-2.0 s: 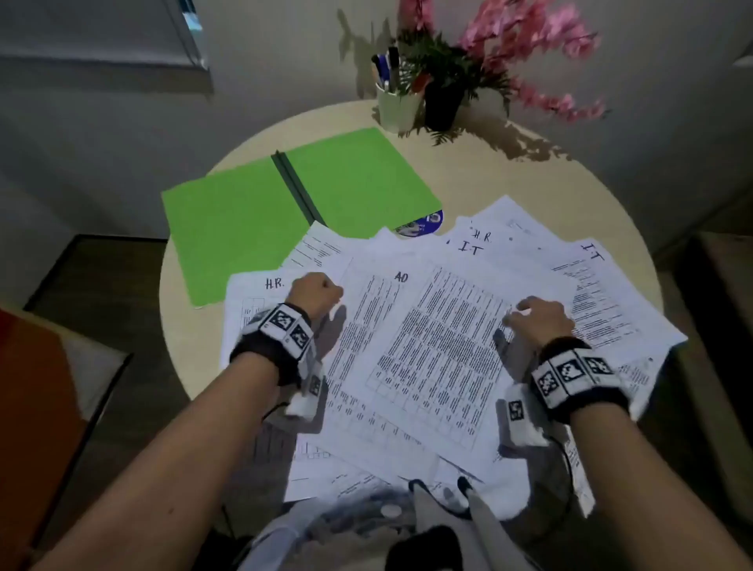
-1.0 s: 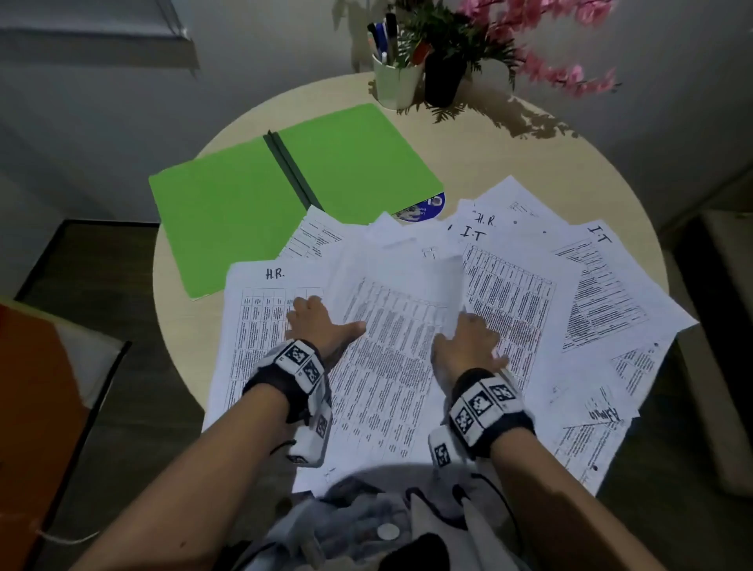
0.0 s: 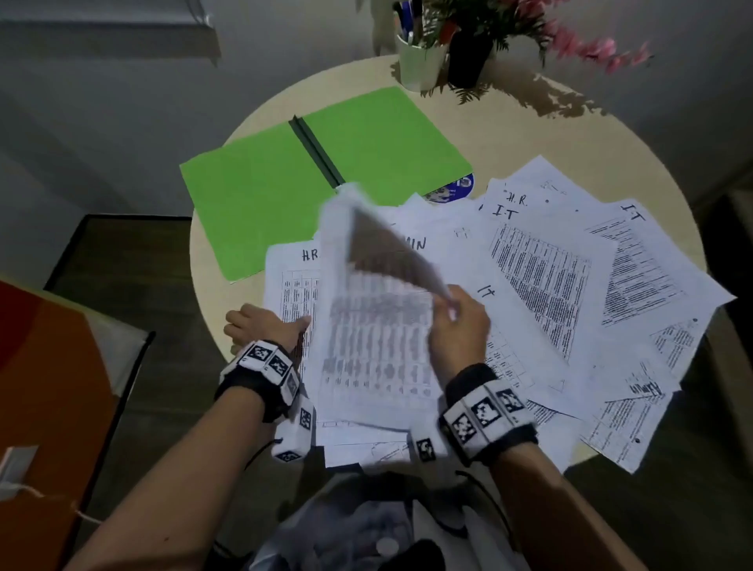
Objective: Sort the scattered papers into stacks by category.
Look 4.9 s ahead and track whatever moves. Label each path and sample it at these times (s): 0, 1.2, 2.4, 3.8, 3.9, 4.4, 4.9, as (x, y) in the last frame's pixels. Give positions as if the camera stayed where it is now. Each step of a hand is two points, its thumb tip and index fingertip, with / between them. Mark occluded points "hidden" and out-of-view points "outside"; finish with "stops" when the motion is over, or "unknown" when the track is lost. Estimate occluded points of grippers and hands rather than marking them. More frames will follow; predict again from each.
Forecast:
paper stack headed ADMIN: (376, 318) (419, 346) (449, 342) (520, 79) (500, 111) (438, 221) (310, 331)
printed sheet headed H.R.: (292, 300) (434, 396) (500, 376) hidden hidden hidden hidden
left hand: (305, 319)/(248, 318) (398, 330)/(366, 307) (356, 320)/(336, 318) (375, 137)/(383, 122) (398, 158)/(371, 128) (379, 215)/(377, 231) (243, 294)/(249, 292)
right hand: (439, 296)/(428, 289) (464, 332)/(463, 330) (542, 346)/(544, 345) (605, 140)/(664, 72) (578, 170)/(637, 97) (501, 247)/(500, 239) (390, 339)/(383, 315)

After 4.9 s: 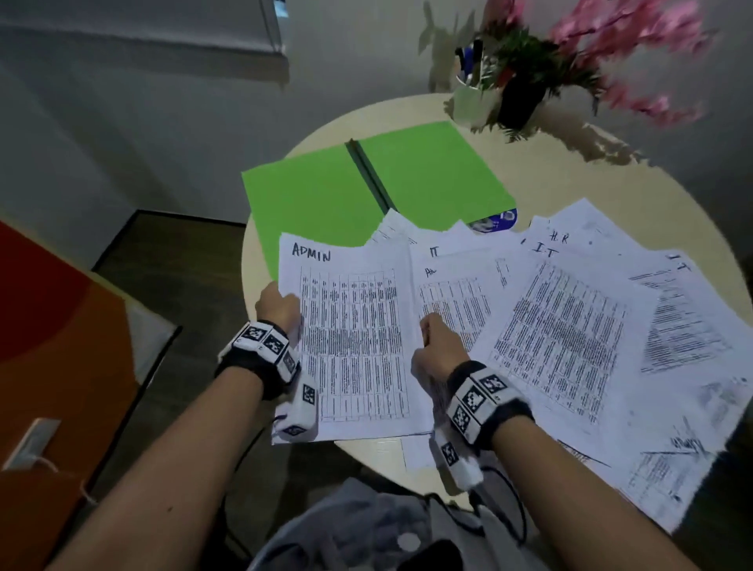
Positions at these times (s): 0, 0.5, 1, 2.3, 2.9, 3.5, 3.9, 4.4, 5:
paper stack headed IT: (559, 338) (559, 338) (562, 325) (472, 303) (664, 333) (745, 269) (584, 318) (601, 355) (602, 355)
left hand: (290, 296)/(294, 296) (417, 295)/(415, 285) (490, 334)/(489, 335) (463, 267)/(473, 288) (523, 354)/(476, 297) (524, 323)/(523, 329) (578, 377)/(605, 387) (566, 355)/(520, 326) (510, 317)/(506, 355)
right hand: (425, 357)/(421, 333) (596, 357)/(640, 362) (602, 329)/(611, 339) (502, 353)/(488, 327) (696, 362)/(716, 378) outside (668, 319)/(661, 328) (658, 375)/(656, 359) (677, 377)/(676, 362)

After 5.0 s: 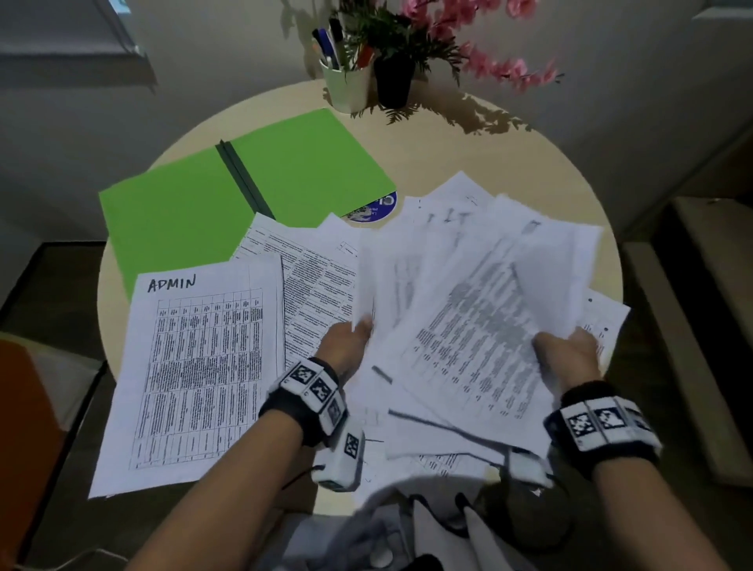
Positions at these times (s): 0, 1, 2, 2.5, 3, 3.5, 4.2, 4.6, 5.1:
paper stack headed IT: (476, 330) (429, 218) (206, 346) (225, 361) (196, 362) stops
paper stack with red TASK LIST heading: (315, 283) (315, 283) (315, 283) (315, 283) (281, 297) (448, 369) (508, 301) (480, 303) (536, 277)
left hand: (374, 308)/(376, 347) (355, 201)/(342, 160) (112, 288)/(123, 284) (163, 321)/(118, 311) (286, 368)/(265, 307) (443, 333)/(424, 324) (456, 304)/(469, 289) (428, 278)/(391, 251) (403, 328)/(409, 341)
right hand: (538, 341)/(543, 325) (537, 219)/(559, 180) (269, 381)/(282, 348) (286, 346)/(321, 332) (396, 327)/(383, 318) (514, 276)/(494, 270) (512, 301)/(532, 295) (491, 284)/(507, 277) (585, 277)/(580, 280)

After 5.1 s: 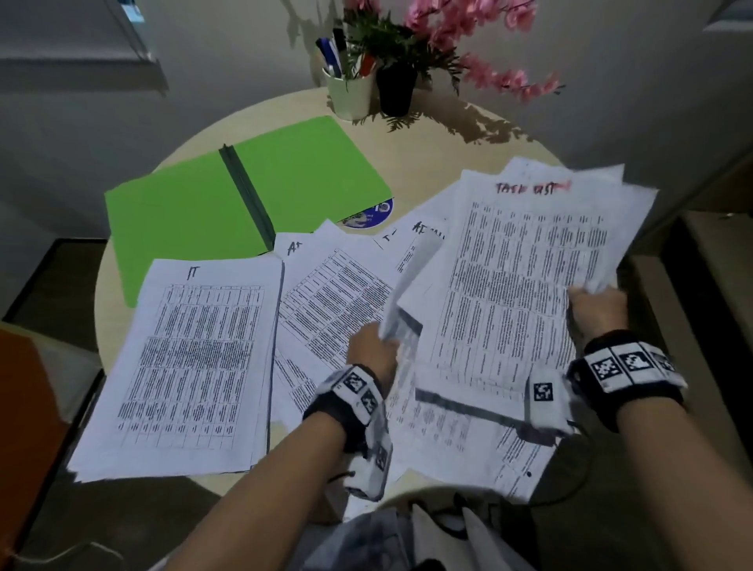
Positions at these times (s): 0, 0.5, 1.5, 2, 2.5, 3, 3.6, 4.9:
paper stack with red TASK LIST heading: (518, 288) (408, 350) (349, 324) (419, 332) (462, 367) (434, 362) (392, 359) (420, 96)
hole-punched sheet headed H.R.: (563, 339) (563, 339) (563, 339) (563, 339) (563, 339) (599, 302) (632, 244) (420, 97)
left hand: (390, 335)/(395, 348) (384, 334)/(361, 349) (298, 329)/(297, 332) (358, 310)/(342, 307) (407, 328)/(404, 272) (373, 327)/(370, 320) (339, 333)/(330, 320) (312, 141)/(304, 100)
right hand: (575, 290)/(571, 293) (450, 330)/(457, 300) (416, 322)/(414, 336) (519, 365)/(505, 365) (543, 393)/(590, 395) (688, 312)/(677, 310) (717, 226)/(711, 223) (510, 172)/(551, 106)

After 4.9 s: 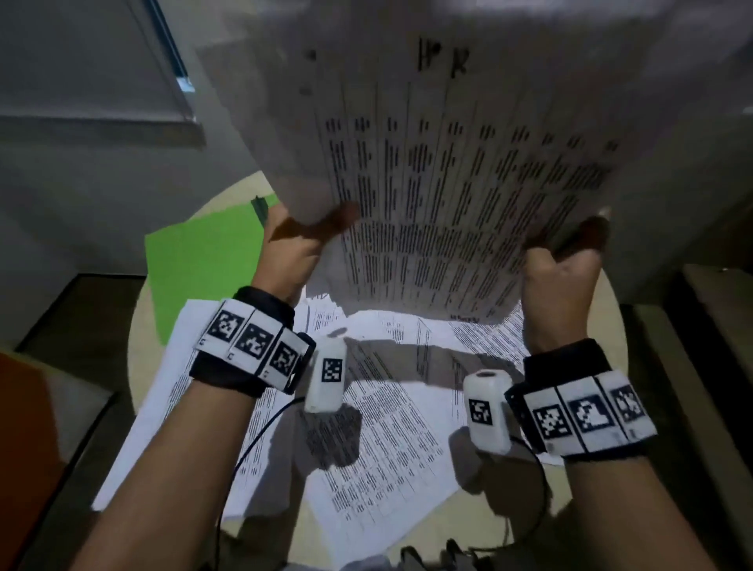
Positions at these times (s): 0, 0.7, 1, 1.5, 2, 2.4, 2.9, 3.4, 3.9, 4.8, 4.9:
paper stack with red TASK LIST heading: (453, 177) (373, 229) (254, 275) (224, 396) (212, 397) stops
hole-punched sheet headed H.R.: (453, 177) (372, 229) (255, 274) (225, 396) (212, 397) stops
sheet with black TASK LIST heading: (376, 447) (376, 447) (376, 447) (376, 447) (376, 447) (362, 419) (510, 342) (490, 370) (543, 382) hidden hidden
thick paper stack headed ADMIN: (346, 317) (346, 317) (346, 317) (346, 317) (346, 317) (346, 317) (346, 317) (363, 363) (363, 362) (437, 359) (431, 352)
left hand: (363, 210)/(360, 179) (309, 178)/(313, 171) (203, 243)/(205, 234) (154, 374)/(147, 363) (274, 362)/(236, 327) (305, 396)/(283, 340) (414, 407)/(378, 343) (438, 408)/(401, 344) (400, 368)/(392, 353) (401, 367)/(357, 358) (390, 367)/(364, 361)
right hand: (530, 239)/(562, 186) (458, 263)/(466, 266) (340, 309)/(335, 314) (277, 424)/(298, 396) (373, 402)/(407, 388) (388, 394)/(383, 390) (551, 314)/(561, 317) (528, 342)/(544, 328) (603, 371)/(606, 368) (462, 364)/(482, 371) (459, 367)/(462, 360)

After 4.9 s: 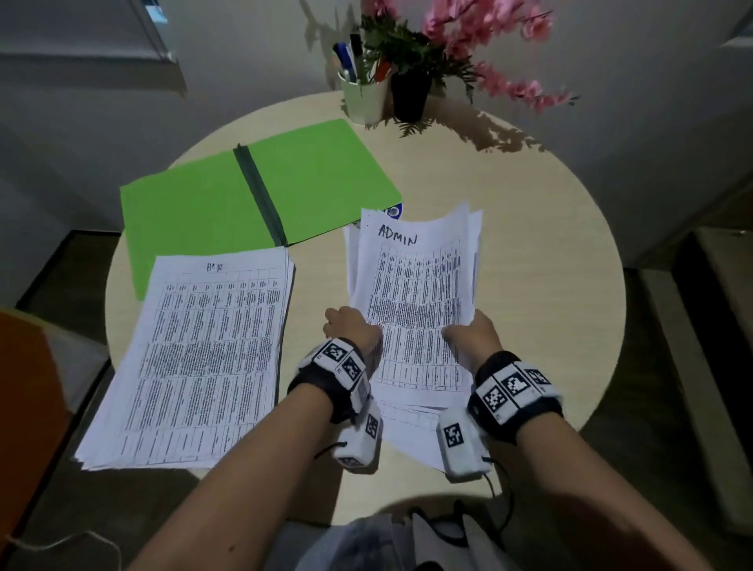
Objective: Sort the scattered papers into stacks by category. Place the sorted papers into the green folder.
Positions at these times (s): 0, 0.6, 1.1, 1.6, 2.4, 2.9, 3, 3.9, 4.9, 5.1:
thick paper stack headed ADMIN: (414, 312) (486, 131) (436, 243) (290, 206) (261, 351) (334, 167) (333, 232) (352, 226) (431, 331) (432, 332)
left hand: (374, 327)/(348, 320) (365, 160)/(364, 145) (383, 242)/(368, 212) (186, 178)/(194, 174) (184, 327)/(193, 329) (220, 172)/(225, 144) (229, 176)/(232, 149) (264, 153)/(270, 145) (366, 283)/(365, 279) (309, 235)/(305, 222)
right hand: (446, 328)/(451, 321) (528, 202)/(540, 172) (471, 258)/(484, 235) (327, 246)/(325, 249) (290, 356)/(291, 357) (402, 245)/(411, 211) (407, 263)/(434, 211) (443, 258)/(454, 205) (487, 315)/(509, 283) (428, 251)/(436, 227)

